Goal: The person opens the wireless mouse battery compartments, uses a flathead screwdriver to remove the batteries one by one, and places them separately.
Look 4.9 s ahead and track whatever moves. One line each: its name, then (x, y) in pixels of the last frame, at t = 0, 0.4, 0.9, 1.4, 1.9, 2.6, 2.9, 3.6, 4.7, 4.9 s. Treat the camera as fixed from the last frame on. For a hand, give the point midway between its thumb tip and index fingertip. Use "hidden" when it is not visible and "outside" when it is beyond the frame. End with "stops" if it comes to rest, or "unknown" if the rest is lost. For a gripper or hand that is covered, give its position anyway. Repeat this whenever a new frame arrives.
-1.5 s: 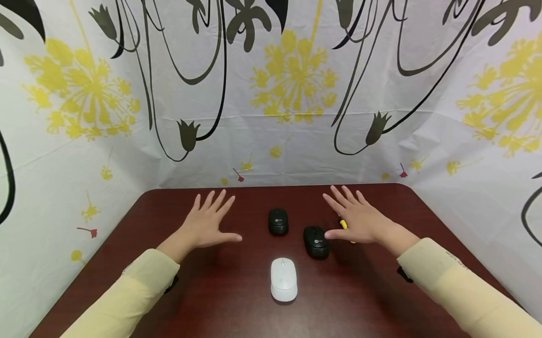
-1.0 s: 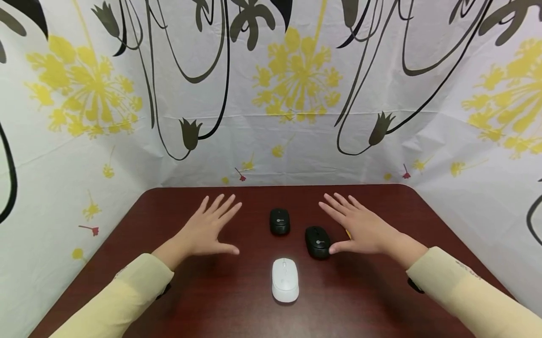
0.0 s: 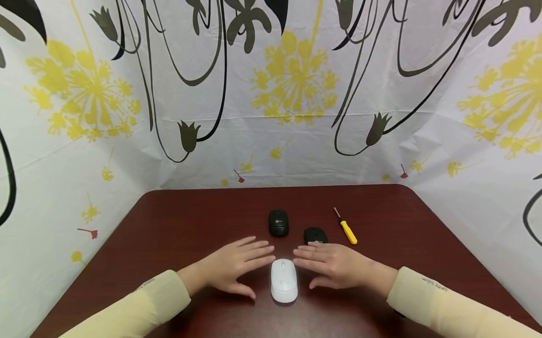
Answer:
white wireless mouse: (284, 280) (284, 280) (284, 281) (284, 281) (284, 280) (282, 260) (281, 255) (279, 255) (281, 264) (280, 265)
left hand: (269, 278) (273, 283) (278, 287) (280, 286) (282, 282) (280, 259) (280, 252) (276, 244) (281, 256) (280, 257)
right hand: (307, 275) (303, 283) (299, 287) (297, 285) (297, 281) (296, 258) (295, 252) (293, 243) (295, 252) (295, 250)

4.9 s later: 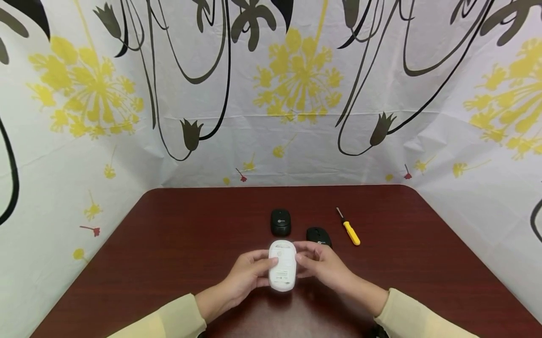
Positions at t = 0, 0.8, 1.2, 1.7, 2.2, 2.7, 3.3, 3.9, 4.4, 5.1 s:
white battery cover: (286, 249) (286, 251) (286, 251) (287, 247) (289, 241) (298, 232) (316, 238) (324, 263) (326, 276) (326, 278)
blue and gold battery: hidden hidden hidden (289, 268) (288, 264) (287, 261) (284, 258) stops
right hand: (298, 251) (286, 254) (286, 253) (287, 248) (290, 242) (300, 232) (323, 239) (329, 264) (330, 275) (334, 280)

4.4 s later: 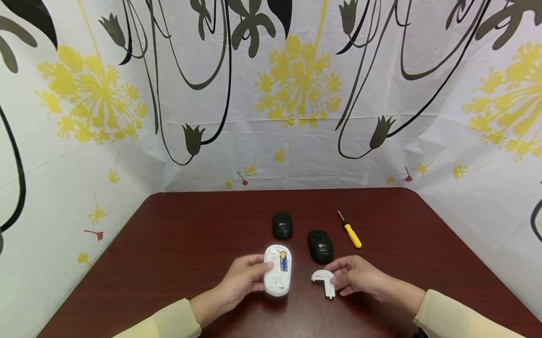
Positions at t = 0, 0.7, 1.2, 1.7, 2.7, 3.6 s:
right hand: (331, 277) (335, 282) (336, 282) (336, 281) (348, 240) (360, 228)

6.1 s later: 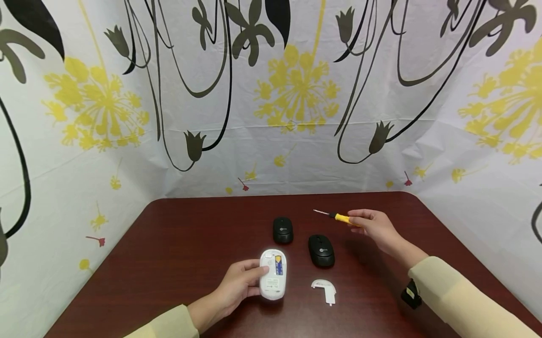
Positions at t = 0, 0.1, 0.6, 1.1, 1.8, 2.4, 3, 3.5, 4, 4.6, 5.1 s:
yellow-handled flathead screwdriver: (340, 218) (338, 218) (332, 223) (321, 225) (311, 224) (303, 225) (296, 233) (289, 244) (285, 249) (287, 245) (294, 235)
right hand: (354, 216) (353, 214) (344, 212) (333, 213) (322, 210) (313, 207) (302, 221) (293, 239) (286, 248) (288, 240) (296, 222)

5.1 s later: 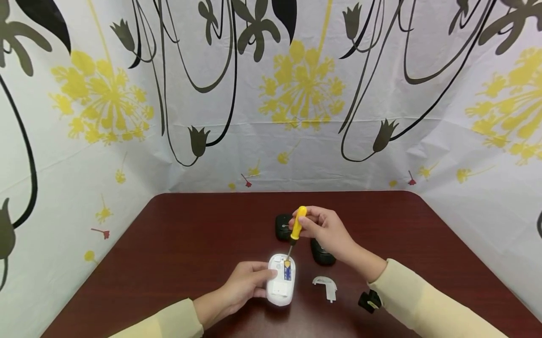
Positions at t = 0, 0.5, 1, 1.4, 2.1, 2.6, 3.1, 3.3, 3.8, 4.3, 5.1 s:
right hand: (299, 219) (304, 215) (304, 218) (304, 221) (304, 226) (305, 227) (299, 231) (301, 226) (305, 208) (300, 213) (302, 221)

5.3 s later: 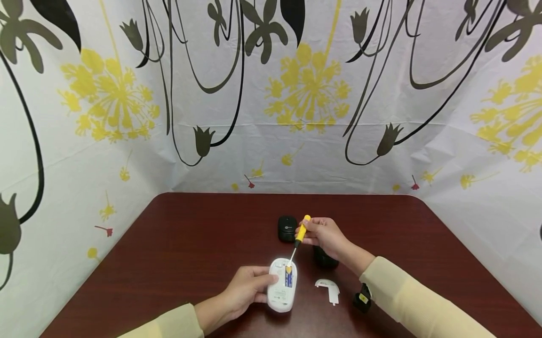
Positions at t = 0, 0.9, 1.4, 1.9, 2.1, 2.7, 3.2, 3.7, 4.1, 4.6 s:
yellow-handled flathead screwdriver: (301, 235) (300, 239) (299, 242) (302, 240) (303, 235) (319, 219) (345, 214) (355, 225) (356, 228) (356, 234)
right hand: (306, 224) (305, 229) (305, 232) (308, 230) (310, 224) (326, 203) (351, 199) (360, 209) (361, 217) (361, 224)

